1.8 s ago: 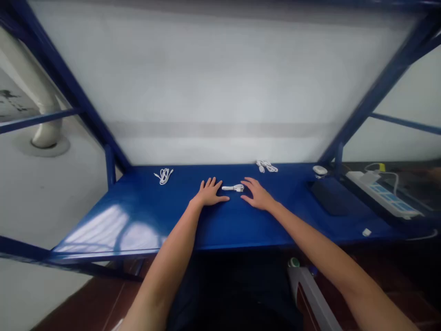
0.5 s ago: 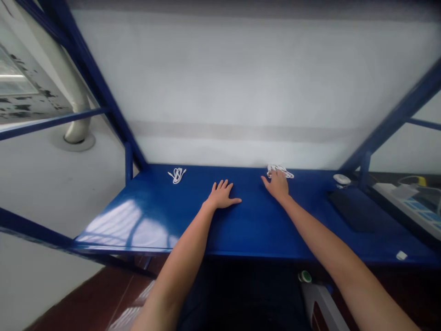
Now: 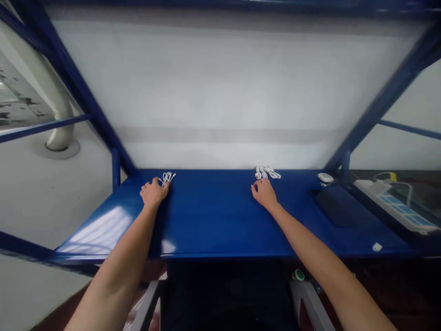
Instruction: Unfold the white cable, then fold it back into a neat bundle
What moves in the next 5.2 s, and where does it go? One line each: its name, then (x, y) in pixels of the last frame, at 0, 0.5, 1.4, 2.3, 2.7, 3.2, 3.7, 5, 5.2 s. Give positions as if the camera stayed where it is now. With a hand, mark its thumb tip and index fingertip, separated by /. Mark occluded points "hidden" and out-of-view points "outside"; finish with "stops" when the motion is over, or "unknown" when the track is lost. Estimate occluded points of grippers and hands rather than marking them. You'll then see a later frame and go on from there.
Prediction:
white cable with zigzag folds: (167, 178) (211, 181) (238, 187) (239, 194) (238, 194) (235, 194) (233, 192) (226, 196) (225, 196)
left hand: (170, 182)/(159, 179) (210, 186)/(210, 186) (234, 190)/(235, 192) (230, 196)/(232, 203) (229, 197)/(231, 197) (220, 194)/(220, 190) (215, 192)/(212, 195) (176, 187)/(176, 189) (173, 186)/(174, 189)
right hand: (253, 185)/(254, 187) (252, 186)/(253, 188) (236, 191)/(237, 195) (245, 187)/(249, 197) (246, 191)/(248, 196) (249, 191)/(250, 192) (249, 191)/(250, 194) (278, 188)/(278, 188) (279, 189)/(279, 188)

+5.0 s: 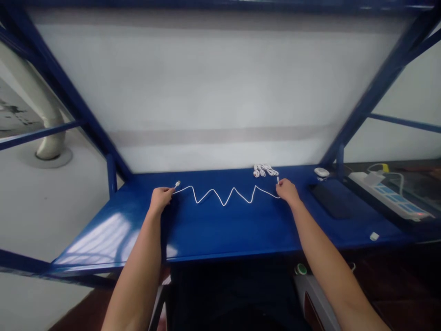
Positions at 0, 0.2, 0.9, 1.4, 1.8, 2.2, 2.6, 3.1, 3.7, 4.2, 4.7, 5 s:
white cable with zigzag folds: (225, 196) (225, 196) (227, 194) (231, 195) (236, 196) (234, 196) (235, 198) (233, 194) (236, 192) (235, 192) (239, 194) (240, 196)
left hand: (175, 190)/(175, 192) (172, 189)/(173, 192) (184, 192)/(181, 198) (218, 193)/(216, 195) (223, 192)/(223, 191) (231, 195)/(225, 203) (234, 199)/(227, 207) (238, 200)/(233, 205) (234, 199)/(230, 204) (232, 199)/(233, 200) (237, 200)/(240, 200) (236, 200)/(240, 200)
right hand: (276, 185)/(276, 185) (277, 185)/(277, 185) (274, 187)/(274, 188) (241, 191)/(243, 194) (244, 190)/(249, 202) (242, 196)/(244, 201) (240, 196)/(241, 202) (234, 196)/(235, 200) (233, 197)/(235, 200) (237, 186)/(235, 181) (239, 183)/(237, 185) (239, 183)/(238, 189)

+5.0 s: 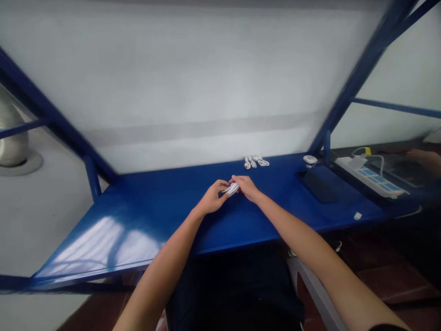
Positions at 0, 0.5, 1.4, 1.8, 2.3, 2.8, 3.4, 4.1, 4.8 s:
left hand: (228, 194)/(232, 193) (229, 190)/(228, 188) (226, 179)/(226, 190) (231, 181)/(230, 187) (232, 182)/(228, 185) (228, 181)/(228, 195) (228, 179)/(229, 193) (228, 182)/(227, 185) (225, 177)/(224, 191)

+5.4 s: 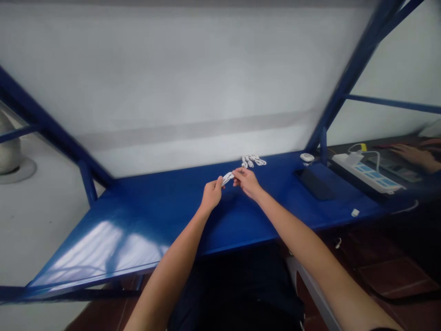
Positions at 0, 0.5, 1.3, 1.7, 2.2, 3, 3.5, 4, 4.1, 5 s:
left hand: (221, 176)/(224, 189) (229, 184)/(226, 193) (226, 181)/(225, 192) (221, 177)/(222, 190) (223, 180)/(222, 192) (226, 181)/(225, 193) (227, 183)/(228, 195) (227, 179)/(227, 193) (225, 179)/(226, 192) (230, 182)/(231, 193)
right hand: (230, 171)/(234, 173) (228, 174)/(229, 181) (228, 174)/(228, 177) (228, 178)/(232, 174) (229, 181)/(229, 182) (234, 172)/(235, 181) (232, 173)/(234, 183) (231, 172)/(230, 178) (232, 170)/(232, 179) (232, 169)/(230, 177)

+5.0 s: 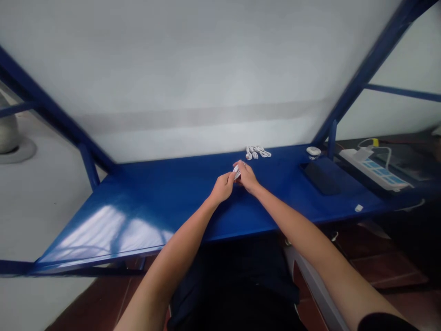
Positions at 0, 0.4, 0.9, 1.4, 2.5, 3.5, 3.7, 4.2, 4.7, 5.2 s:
white cable with zigzag folds: (236, 173) (237, 176) (238, 177) (233, 178) (231, 178) (225, 184) (225, 185) (225, 167) (228, 169) (233, 179)
left hand: (234, 172)/(235, 183) (236, 177)/(234, 185) (238, 177)/(233, 180) (231, 173)/(228, 184) (229, 171)/(228, 181) (230, 174)/(231, 185) (231, 175)/(230, 187) (226, 170)/(224, 180) (226, 169)/(226, 181) (237, 185)/(229, 183)
right hand: (237, 159)/(234, 167) (237, 163)/(236, 174) (235, 165)/(236, 175) (233, 168)/(230, 174) (230, 170)/(231, 183) (226, 174)/(232, 183) (227, 174)/(232, 183) (264, 159)/(269, 156) (273, 165)/(274, 167) (231, 170)/(235, 176)

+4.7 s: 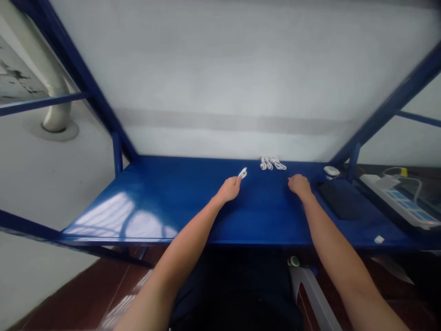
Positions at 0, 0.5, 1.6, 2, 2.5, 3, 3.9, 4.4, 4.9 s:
white cable with zigzag folds: (242, 175) (246, 186) (239, 182) (237, 175) (239, 173) (241, 175) (242, 175) (243, 178) (242, 179)
left hand: (240, 175)/(238, 186) (249, 192)/(240, 189) (244, 181)/(240, 190) (240, 170)/(239, 181) (237, 169)/(239, 179) (241, 173)/(238, 183) (241, 177)/(241, 185) (239, 186)/(237, 185) (237, 188)/(236, 186)
right hand: (287, 178)/(287, 180) (245, 176)/(248, 183) (245, 177)/(243, 179) (241, 181)/(241, 186) (240, 180)/(241, 180) (242, 181)/(238, 182) (241, 178)/(242, 179) (242, 175)/(242, 182) (243, 182)/(242, 188)

